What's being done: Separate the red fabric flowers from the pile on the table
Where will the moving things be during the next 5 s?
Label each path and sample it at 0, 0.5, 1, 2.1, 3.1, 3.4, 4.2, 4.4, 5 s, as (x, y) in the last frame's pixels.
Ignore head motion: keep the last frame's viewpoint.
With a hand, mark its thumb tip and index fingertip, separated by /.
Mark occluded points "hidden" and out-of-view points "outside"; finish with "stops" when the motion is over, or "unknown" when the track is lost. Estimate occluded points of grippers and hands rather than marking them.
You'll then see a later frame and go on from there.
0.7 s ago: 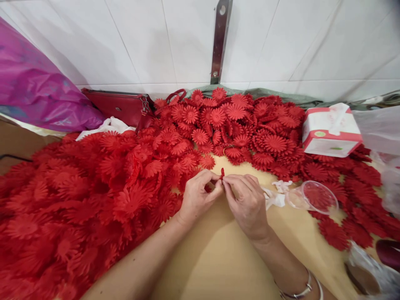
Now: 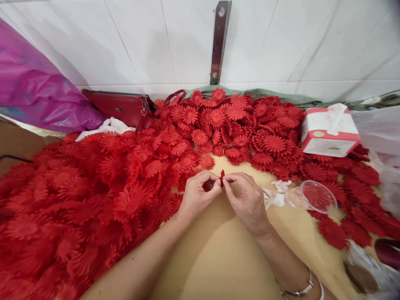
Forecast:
stack of red fabric flowers: (223, 176) (224, 176) (223, 175) (225, 176) (233, 175) (247, 171) (250, 171) (247, 171) (238, 177)
red fabric flower: hidden hidden hidden hidden (218, 175) (209, 167) (199, 175) hidden hidden
red fabric flower: hidden hidden hidden hidden (209, 197) (209, 197) (242, 191) (214, 169) (216, 181)
left hand: (219, 181)/(221, 186) (222, 184)/(223, 186) (219, 183)/(221, 187) (222, 181)/(222, 187) (212, 175)/(211, 181) (202, 169)/(199, 174) (234, 189)/(232, 178) (208, 172)/(208, 160) (213, 178)/(222, 179)
right hand: (226, 180)/(224, 182) (227, 182)/(226, 184) (226, 183)/(223, 182) (226, 183)/(224, 184) (239, 174)/(239, 177) (255, 169)/(256, 172) (258, 169)/(260, 171) (257, 171)/(258, 172) (246, 172)/(248, 175)

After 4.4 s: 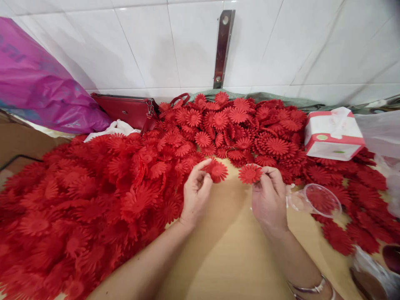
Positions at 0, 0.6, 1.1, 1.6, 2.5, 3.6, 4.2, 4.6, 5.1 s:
stack of red fabric flowers: (250, 173) (241, 179) (227, 182) (227, 182) (226, 180) (222, 179) (218, 180) (228, 180) (227, 178)
red fabric flower: (217, 171) (219, 183) hidden hidden hidden hidden hidden hidden hidden
left hand: (211, 174)/(211, 162) (216, 180)/(224, 181) (223, 181)/(220, 185) (222, 180)/(221, 183) (225, 181)/(223, 184) (225, 180)/(223, 185) (227, 179)/(216, 189) (230, 185)/(230, 183) (226, 181)/(223, 186)
right hand: (259, 173)/(260, 174) (249, 174)/(251, 177) (250, 172)/(239, 172) (229, 179)/(230, 179) (237, 176)/(233, 174) (229, 181)/(226, 178) (227, 183)/(223, 183) (235, 178)/(234, 179) (235, 177)/(234, 177)

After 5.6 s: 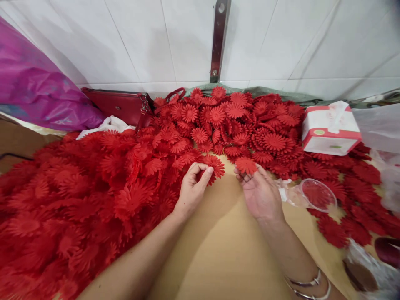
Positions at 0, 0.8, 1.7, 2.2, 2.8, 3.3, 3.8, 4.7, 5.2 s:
stack of red fabric flowers: (213, 167) (230, 180) (220, 178) (213, 178) (223, 180) (228, 181) (211, 184) (217, 176) (217, 180)
red fabric flower: hidden hidden hidden hidden hidden (261, 161) (194, 246) stops
left hand: (211, 169)/(209, 175) (226, 181)/(225, 184) (223, 176)/(217, 183) (222, 174)/(213, 186) (226, 180)/(225, 182) (224, 180)/(221, 185) (226, 184)/(227, 184) (221, 175)/(213, 184) (210, 168)/(221, 181)
right hand: (249, 166)/(247, 164) (238, 175)/(236, 160) (227, 178)/(230, 168) (223, 180)/(219, 176) (231, 175)/(229, 177) (263, 163)/(263, 166) (217, 194)/(206, 176) (223, 179)/(227, 171) (227, 176)/(224, 176)

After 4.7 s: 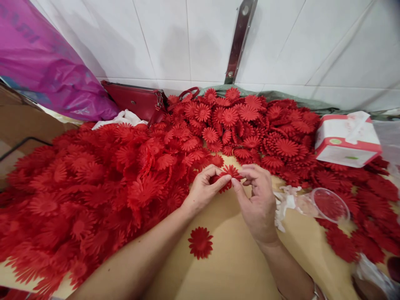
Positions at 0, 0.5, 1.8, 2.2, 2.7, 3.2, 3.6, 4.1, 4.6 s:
stack of red fabric flowers: (228, 176) (228, 180) (255, 169) (245, 170) (228, 173) (226, 175) (223, 175) (233, 176) (223, 170)
left hand: (232, 175)/(222, 183) (222, 168)/(231, 181) (216, 171)/(215, 170) (223, 172)/(228, 169) (230, 173)/(227, 182) (232, 177)/(231, 182) (229, 176)/(224, 184) (232, 177)/(233, 180) (218, 170)/(219, 176)
right hand: (234, 180)/(238, 172) (238, 177)/(235, 177) (258, 172)/(256, 171) (250, 176)/(251, 173) (234, 179)/(232, 174) (236, 179)/(231, 178) (233, 180)/(230, 175) (237, 177)/(235, 176) (257, 171)/(255, 171)

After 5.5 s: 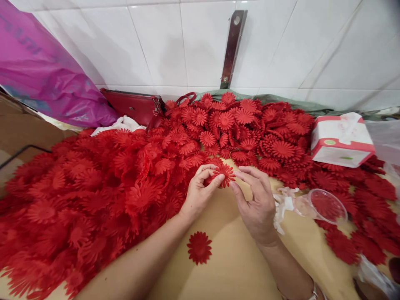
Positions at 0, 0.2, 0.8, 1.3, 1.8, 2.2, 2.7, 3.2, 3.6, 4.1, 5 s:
stack of red fabric flowers: (223, 174) (218, 179) (228, 181) (226, 183) (230, 179) (222, 175) (217, 181) (224, 184) (229, 181) (231, 180) (225, 181)
left hand: (224, 176)/(222, 185) (226, 177)/(222, 186) (229, 182)/(228, 188) (222, 180)/(221, 186) (221, 178)/(225, 177) (221, 175)/(220, 180) (226, 179)/(222, 188) (232, 183)/(230, 190) (231, 182)/(231, 182) (231, 184)/(229, 185) (232, 182)/(229, 179)
right hand: (234, 182)/(232, 172) (228, 184)/(226, 178) (235, 180)/(233, 183) (259, 172)/(255, 173) (240, 180)/(236, 176) (233, 181)/(231, 174) (227, 185)/(225, 179) (233, 183)/(231, 184) (239, 177)/(238, 177) (245, 175)/(243, 177) (237, 182)/(230, 176)

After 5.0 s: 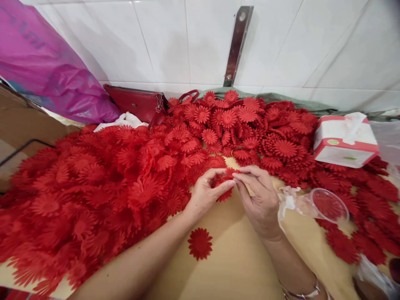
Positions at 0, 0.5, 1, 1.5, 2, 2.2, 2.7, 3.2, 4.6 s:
stack of red fabric flowers: (227, 178) (228, 178) (227, 176) (228, 177) (225, 176) (227, 176) (226, 179) (211, 190) (214, 211)
left hand: (234, 179)/(231, 177) (232, 176)/(230, 178) (231, 177)/(224, 185) (232, 178)/(232, 180) (230, 177)/(225, 185) (230, 177)/(227, 184) (230, 177)/(222, 191) (213, 198)/(209, 203) (245, 296)/(251, 294)
right hand: (239, 180)/(233, 174) (236, 181)/(239, 166) (234, 182)/(231, 173) (234, 180)/(239, 166) (233, 181)/(231, 169) (232, 180)/(234, 167) (230, 184)/(230, 172) (220, 189)/(218, 191) (234, 182)/(232, 177)

